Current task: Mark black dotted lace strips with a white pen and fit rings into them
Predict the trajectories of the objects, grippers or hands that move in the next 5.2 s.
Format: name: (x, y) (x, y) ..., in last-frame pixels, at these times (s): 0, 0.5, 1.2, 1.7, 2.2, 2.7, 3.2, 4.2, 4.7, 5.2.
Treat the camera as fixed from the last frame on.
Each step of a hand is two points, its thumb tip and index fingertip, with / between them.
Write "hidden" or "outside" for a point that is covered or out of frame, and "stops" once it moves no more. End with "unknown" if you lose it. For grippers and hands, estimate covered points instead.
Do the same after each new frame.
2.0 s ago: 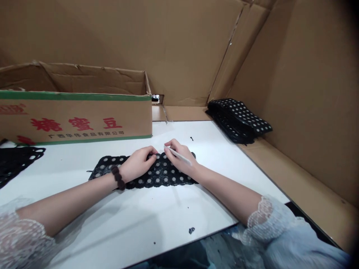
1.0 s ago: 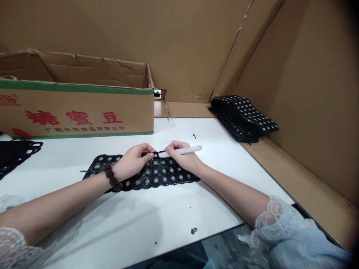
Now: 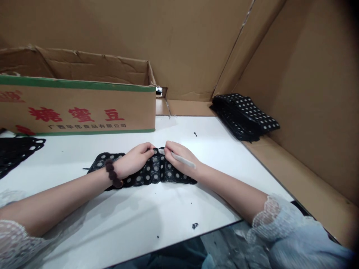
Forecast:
black dotted lace strip: (147, 172) (148, 170) (148, 173) (146, 172) (142, 175) (143, 178) (142, 178) (144, 175) (143, 170) (141, 170)
white pen: (179, 158) (184, 149) (185, 151) (178, 158) (182, 155) (181, 158) (180, 161) (178, 160) (191, 156) (181, 159)
left hand: (158, 149)/(156, 155) (157, 149)/(156, 152) (159, 157)/(157, 159) (158, 157)/(157, 161) (160, 162)/(154, 160) (155, 165)/(150, 166) (155, 164)/(148, 165) (159, 161)/(151, 164) (157, 158)/(154, 160) (157, 168)/(149, 166)
right hand: (166, 150)/(169, 156) (169, 148)/(176, 159) (170, 151)/(175, 161) (167, 152)/(170, 159) (167, 156)/(174, 167) (165, 159)/(174, 168) (164, 159)/(173, 169) (166, 155)/(172, 163) (176, 147)/(178, 158) (169, 160)/(173, 170)

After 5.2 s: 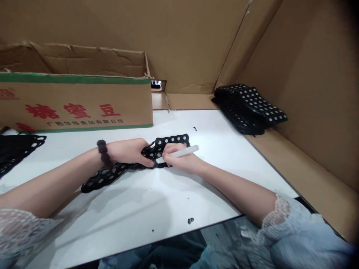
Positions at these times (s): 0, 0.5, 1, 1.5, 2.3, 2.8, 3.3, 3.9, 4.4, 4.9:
white pen: (178, 154) (177, 155) (173, 160) (189, 143) (180, 148) (180, 147) (182, 145) (183, 145) (182, 143) (183, 141)
left hand: (154, 163)/(146, 162) (150, 162)/(144, 162) (153, 160)/(144, 161) (155, 162)/(148, 161) (154, 145)/(153, 146) (155, 145)/(154, 150) (159, 146)/(157, 148) (157, 143)/(156, 147) (158, 146)/(155, 152) (156, 145)/(151, 152)
right hand: (166, 156)/(170, 165) (163, 154)/(167, 165) (161, 154)/(168, 166) (173, 133)/(173, 144) (165, 142)/(167, 151) (165, 141)/(170, 154) (168, 140)/(172, 154) (168, 139)/(172, 153) (170, 139)/(173, 152) (171, 139)/(173, 152)

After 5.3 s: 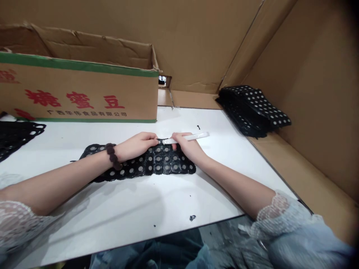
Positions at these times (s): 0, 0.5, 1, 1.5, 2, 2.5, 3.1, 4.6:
black dotted lace strip: (141, 164) (142, 167) (142, 164) (140, 165) (141, 170) (141, 166) (141, 168) (139, 172)
white pen: (187, 138) (177, 148) (186, 141) (186, 139) (174, 148) (187, 140) (179, 150) (178, 161)
left hand: (161, 141)/(156, 148) (159, 143)/(154, 148) (160, 141)/(158, 146) (161, 141)/(157, 148) (158, 143)/(156, 148) (161, 142)/(158, 144) (161, 148)/(155, 152) (157, 162)/(152, 164)
right hand: (175, 135)/(176, 149) (167, 138)/(171, 150) (171, 135)/(175, 151) (173, 136)/(174, 151) (164, 140)/(168, 150) (173, 138)/(177, 152) (166, 143)/(170, 154) (163, 154)/(172, 165)

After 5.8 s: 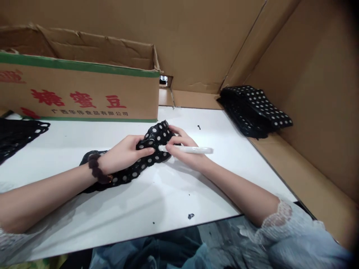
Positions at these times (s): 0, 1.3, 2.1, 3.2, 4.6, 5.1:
white pen: (186, 149) (185, 153) (184, 150) (179, 157) (195, 135) (191, 140)
left hand: (156, 149)/(155, 150) (157, 151)/(157, 153) (157, 152)/(159, 146) (155, 154)/(150, 157) (156, 146)/(156, 139) (158, 148)/(157, 144)
right hand: (167, 147)/(167, 150) (166, 144)/(172, 155) (166, 142)/(172, 153) (161, 149)/(166, 155) (179, 132)/(175, 146) (173, 141)/(175, 151)

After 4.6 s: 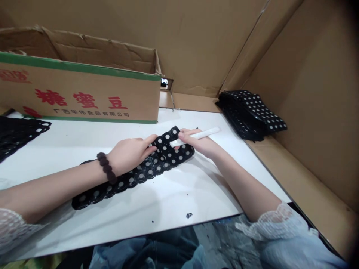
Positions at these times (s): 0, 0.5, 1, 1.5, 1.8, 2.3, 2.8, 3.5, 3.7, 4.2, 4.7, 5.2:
white pen: (195, 137) (191, 142) (189, 144) (191, 144) (190, 148) (190, 143) (188, 147) (190, 141) (188, 146) (188, 146) (180, 153) (187, 150)
left hand: (156, 147)/(157, 140) (159, 148)/(157, 144) (157, 148)/(160, 148) (158, 145)/(159, 148) (162, 148)/(161, 151) (162, 147)/(161, 153) (161, 147)/(160, 152) (162, 146)/(159, 150) (163, 154)/(157, 155) (161, 153)/(154, 155) (161, 153)/(152, 154) (160, 150)/(156, 152)
right hand: (179, 133)/(175, 147) (173, 141)/(174, 152) (172, 142)/(170, 153) (172, 140)/(175, 154) (171, 142)/(178, 153) (172, 139)/(179, 151) (170, 141)/(174, 153) (174, 142)/(180, 153) (170, 146)/(177, 157) (171, 146)/(176, 158) (167, 147)/(171, 157) (172, 149)/(177, 161)

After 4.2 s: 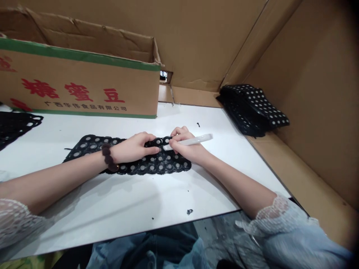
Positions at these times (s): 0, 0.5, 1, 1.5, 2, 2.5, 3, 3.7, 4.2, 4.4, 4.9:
black dotted lace strip: (138, 165) (137, 167) (137, 167) (137, 167) (136, 167) (136, 166) (134, 160) stops
white pen: (188, 142) (180, 149) (188, 146) (185, 150) (187, 151) (179, 154) (186, 143) (187, 145) (186, 142) (186, 141) (184, 146)
left hand: (161, 149)/(154, 151) (160, 148)/(151, 150) (160, 146)/(155, 148) (160, 156)/(149, 153) (159, 155)/(154, 156) (159, 152)/(155, 154) (156, 141)/(155, 138) (158, 151)/(153, 153) (159, 150)/(155, 151) (158, 150)/(152, 153) (158, 149)/(152, 151)
right hand: (171, 141)/(176, 154) (166, 143)/(171, 153) (171, 145)/(177, 157) (168, 149)/(178, 158) (168, 148)/(176, 158) (165, 145)/(169, 153) (169, 142)/(174, 155) (168, 142)/(176, 156) (168, 139)/(173, 154) stops

